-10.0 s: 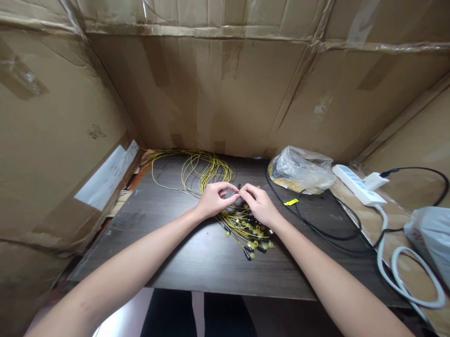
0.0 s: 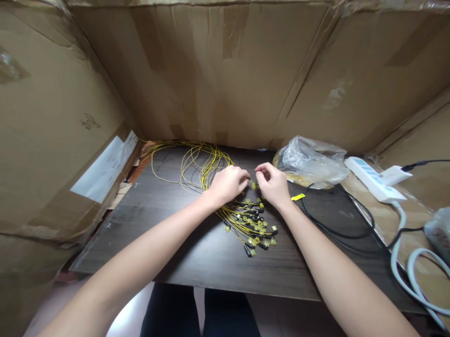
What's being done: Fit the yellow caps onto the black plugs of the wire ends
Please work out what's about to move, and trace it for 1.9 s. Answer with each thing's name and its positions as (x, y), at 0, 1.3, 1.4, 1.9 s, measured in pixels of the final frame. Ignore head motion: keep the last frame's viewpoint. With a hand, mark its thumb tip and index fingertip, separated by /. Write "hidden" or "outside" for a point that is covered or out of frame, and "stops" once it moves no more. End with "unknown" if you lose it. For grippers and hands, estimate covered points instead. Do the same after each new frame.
left hand: (245, 181)/(248, 181) (236, 194)/(238, 191) (235, 194)/(238, 190) (234, 189)/(237, 184)
right hand: (258, 172)/(254, 173) (245, 193)/(247, 195) (242, 194)/(245, 197) (239, 186)/(237, 188)

